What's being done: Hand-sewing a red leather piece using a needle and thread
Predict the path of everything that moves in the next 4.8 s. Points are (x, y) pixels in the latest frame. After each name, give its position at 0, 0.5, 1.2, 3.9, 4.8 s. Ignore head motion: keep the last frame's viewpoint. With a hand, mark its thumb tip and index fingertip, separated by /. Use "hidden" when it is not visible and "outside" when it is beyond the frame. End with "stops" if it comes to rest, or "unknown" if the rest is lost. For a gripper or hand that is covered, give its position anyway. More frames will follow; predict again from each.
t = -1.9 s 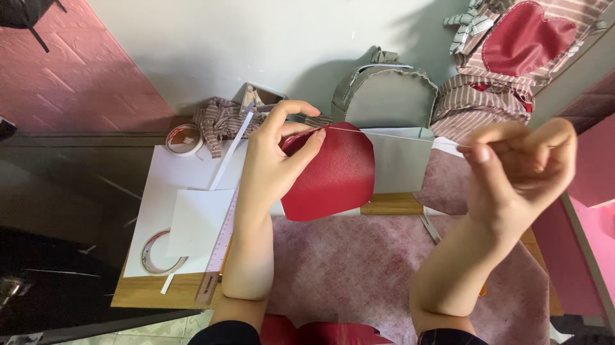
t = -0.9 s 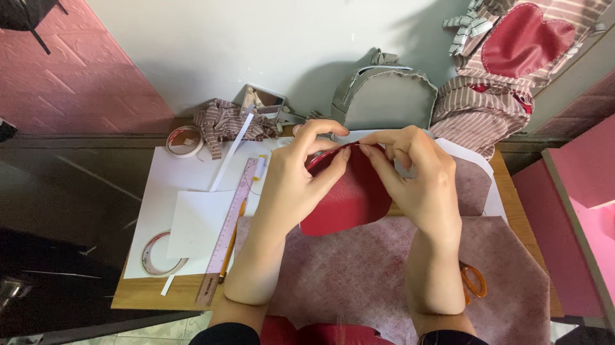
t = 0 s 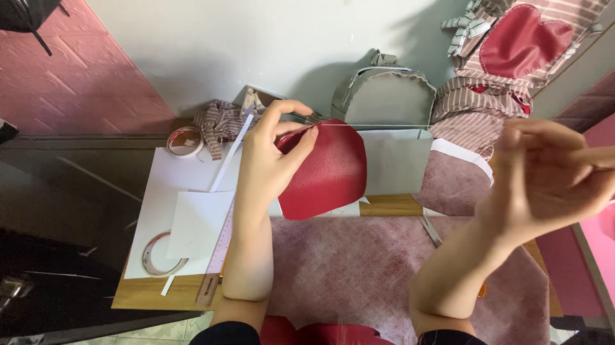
red leather piece: (323, 171) (322, 172) (347, 195) (303, 138) (349, 195)
needle with white thread: (485, 127) (358, 157) (365, 147) hidden (373, 170)
left hand: (313, 131)/(308, 117) (315, 134)/(310, 120) (344, 159)/(344, 142) (287, 118)/(278, 106) (340, 183)/(337, 154)
right hand: (511, 126)/(586, 142) (490, 134)/(530, 158) (382, 147)/(420, 178) (498, 179)/(545, 181) (382, 176)/(436, 203)

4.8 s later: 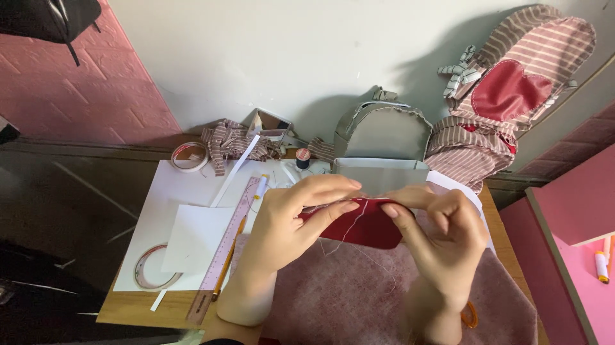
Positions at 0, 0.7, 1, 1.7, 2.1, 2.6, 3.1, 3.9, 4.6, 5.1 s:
red leather piece: (357, 222) (358, 235) (362, 232) (396, 289) (376, 242) (342, 247) (337, 251) (337, 254) stops
needle with white thread: (381, 200) (370, 223) (371, 221) (408, 280) (375, 211) (345, 217) (340, 220) stops
left hand: (350, 210)/(349, 183) (345, 216)/(360, 202) (347, 202)/(359, 203) (378, 296)/(396, 285) (359, 217)/(366, 204) (336, 221)/(339, 215) (333, 217)/(336, 217) (335, 223)/(336, 220) stops
right hand: (389, 206)/(440, 234) (404, 212)/(457, 242) (395, 223)/(449, 231) (432, 278)/(495, 285) (373, 199)/(400, 197) (346, 212)/(370, 212) (345, 217)/(366, 216) (347, 217)/(366, 219) stops

